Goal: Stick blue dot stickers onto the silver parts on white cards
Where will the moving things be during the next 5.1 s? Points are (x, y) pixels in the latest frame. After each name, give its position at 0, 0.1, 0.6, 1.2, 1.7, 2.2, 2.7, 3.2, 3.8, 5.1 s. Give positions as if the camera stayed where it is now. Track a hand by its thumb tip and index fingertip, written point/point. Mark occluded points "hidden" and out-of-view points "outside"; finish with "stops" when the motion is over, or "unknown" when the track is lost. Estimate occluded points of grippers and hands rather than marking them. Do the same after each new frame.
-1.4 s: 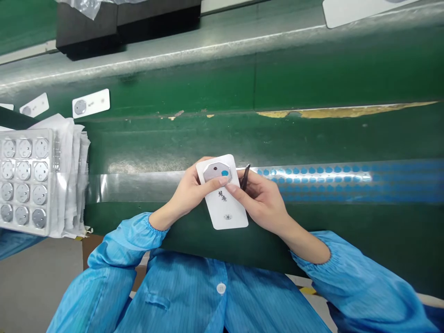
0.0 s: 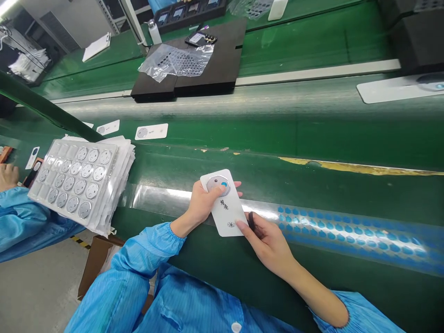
white card with silver disc: (225, 203) (225, 203) (260, 153) (270, 111) stops
white card with silver disc: (151, 131) (151, 131) (151, 131) (158, 128) (240, 217) (239, 225) (237, 223) (235, 220) (235, 220) (265, 222)
black tweezers: (251, 222) (252, 222) (299, 167) (334, 162) (310, 219) (309, 219) (269, 194) (267, 194) (268, 193) (271, 198)
blue dot sticker: hidden hidden hidden hidden hidden hidden (246, 213) (247, 215) (247, 215) (253, 205)
left hand: (229, 184)/(228, 182) (229, 185)/(228, 183) (176, 146)/(167, 135) (160, 128)/(138, 121) (241, 215)/(252, 197) (233, 229)/(244, 206) (233, 230)/(243, 204) (234, 228)/(244, 205) (234, 227)/(244, 207) (257, 223)/(249, 195)
right hand: (237, 223)/(236, 229) (237, 223)/(236, 229) (275, 170)/(275, 177) (317, 165)/(307, 169) (293, 219)/(288, 225) (293, 220)/(289, 227) (255, 195)/(257, 204) (251, 196)/(255, 204) (251, 196)/(255, 204) (254, 203)/(256, 210)

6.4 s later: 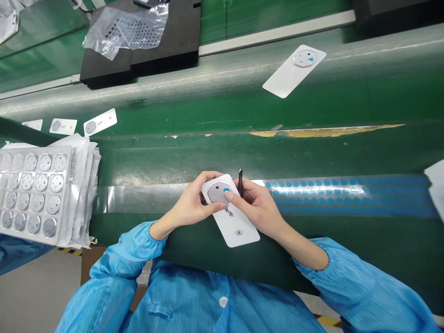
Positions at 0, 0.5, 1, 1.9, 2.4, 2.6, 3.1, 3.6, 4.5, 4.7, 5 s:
white card with silver disc: (231, 211) (230, 208) (201, 199) (192, 185) (213, 93) stops
white card with silver disc: (100, 122) (100, 122) (100, 122) (100, 122) (111, 128) (117, 125) (168, 131) (223, 215) (220, 210) stops
black tweezers: (241, 183) (241, 183) (228, 198) (225, 191) (245, 107) (264, 127) (291, 164) (283, 167) (252, 176) stops
blue dot sticker: (227, 191) (223, 186) (205, 178) (178, 167) (218, 73) stops
left hand: (231, 207)/(223, 179) (228, 203)/(218, 176) (203, 178)/(208, 175) (184, 160)/(185, 155) (111, 125)/(98, 126) (108, 120)/(97, 125) (159, 128)/(147, 100) (217, 204)/(226, 186) (220, 205)/(224, 187) stops
right hand: (223, 193)/(225, 192) (224, 193)/(224, 194) (214, 208)/(213, 205) (214, 202)/(214, 197) (230, 111)/(237, 118) (253, 130)/(248, 132) (274, 168)/(266, 172) (264, 172)/(263, 178) (233, 180)/(236, 188) stops

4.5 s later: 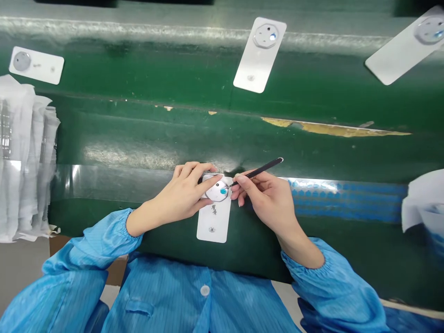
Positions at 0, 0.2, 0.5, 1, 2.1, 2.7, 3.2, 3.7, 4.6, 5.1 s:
white card with silver disc: (215, 209) (215, 208) (215, 207) (216, 206) (216, 210) (235, 216) (242, 218) (225, 202) (195, 192) (173, 176)
black tweezers: (257, 172) (257, 172) (258, 172) (258, 173) (260, 180) (253, 187) (257, 188) (256, 193) (227, 207) (287, 197)
blue dot sticker: (223, 191) (224, 191) (224, 191) (225, 192) (224, 190) (229, 184) (232, 188) (227, 173) hidden hidden
left hand: (212, 198)/(219, 179) (212, 198)/(219, 179) (213, 199)/(220, 180) (212, 198)/(221, 179) (210, 199)/(217, 176) (236, 206)/(222, 177) (239, 208)/(233, 186) (231, 187)/(216, 167) (201, 166)/(196, 154) (172, 155)/(173, 136)
right hand: (235, 175)/(234, 182) (234, 175)/(234, 182) (235, 176)/(234, 183) (234, 176)/(233, 184) (235, 184)/(232, 187) (235, 197)/(231, 192) (232, 198)/(240, 203) (232, 203)/(229, 193) (218, 204)/(216, 197) (275, 193)/(270, 183)

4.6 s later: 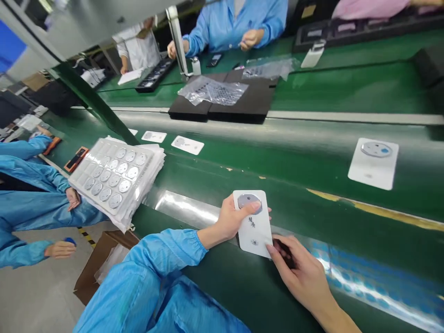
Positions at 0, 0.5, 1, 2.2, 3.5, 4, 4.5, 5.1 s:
white card with silver disc: (253, 223) (234, 209) (227, 199) (295, 139) (310, 159) stops
white card with silver disc: (187, 144) (187, 144) (187, 144) (203, 145) (263, 251) stops
black tweezers: (281, 251) (354, 266) hidden (332, 156) (351, 239) (309, 222) stops
left hand: (261, 203)/(254, 199) (241, 192)/(238, 183) (232, 176)/(230, 175) (214, 145)/(198, 138) (257, 239)/(269, 224) (259, 242)/(268, 224) stops
right hand: (272, 245)/(270, 239) (337, 255)/(331, 247) unknown

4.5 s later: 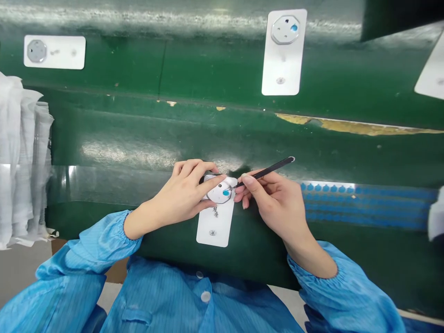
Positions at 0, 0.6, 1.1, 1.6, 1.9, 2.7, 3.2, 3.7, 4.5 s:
white card with silver disc: (216, 213) (217, 211) (216, 215) (246, 227) (247, 225) (207, 218) (197, 211) (199, 206) (192, 201)
black tweezers: (264, 172) (265, 172) (266, 197) (264, 189) (264, 190) (237, 203) (230, 207) (232, 204) (228, 206)
blue dot sticker: (226, 192) (226, 193) (225, 195) (238, 189) hidden hidden hidden (198, 166) hidden
left hand: (216, 202)/(223, 179) (217, 201)/(224, 179) (210, 198)/(220, 176) (242, 206)/(227, 178) (239, 206)/(228, 182) (216, 183)/(197, 162) (203, 173)/(192, 160) (203, 176)/(205, 158) (198, 168)/(193, 156)
right hand: (241, 175)/(239, 182) (239, 176)/(237, 182) (239, 193)/(236, 196) (239, 200)/(235, 197) (236, 195)/(240, 204) (218, 211)/(215, 207) (213, 211)/(209, 208) (215, 208)/(208, 200) (212, 210)/(215, 214)

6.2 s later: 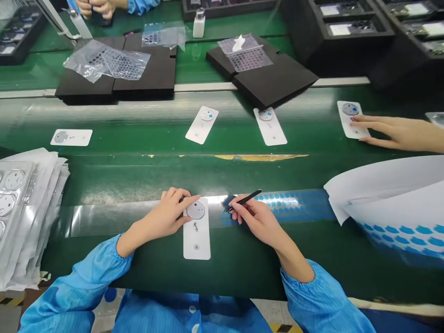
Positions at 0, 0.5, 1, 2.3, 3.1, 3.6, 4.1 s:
white card with silver disc: (196, 228) (193, 223) (189, 223) (188, 218) (188, 222) (187, 220) (183, 221)
black tweezers: (243, 201) (246, 200) (234, 195) (222, 193) (213, 201) (216, 200) (212, 208)
blue dot sticker: hidden hidden (211, 212) (202, 211) (202, 206) (203, 206) (197, 204)
left hand: (188, 217)/(200, 199) (191, 219)/(197, 202) (193, 228)/(198, 201) (194, 228)/(199, 201) (203, 219)/(191, 201) (205, 218)/(193, 199) (198, 204)/(190, 201)
right hand: (233, 203)/(229, 207) (233, 203)/(229, 209) (222, 198)/(220, 204) (208, 197)/(209, 203) (202, 210)/(203, 209) (202, 209)/(204, 212) (198, 215)/(196, 210)

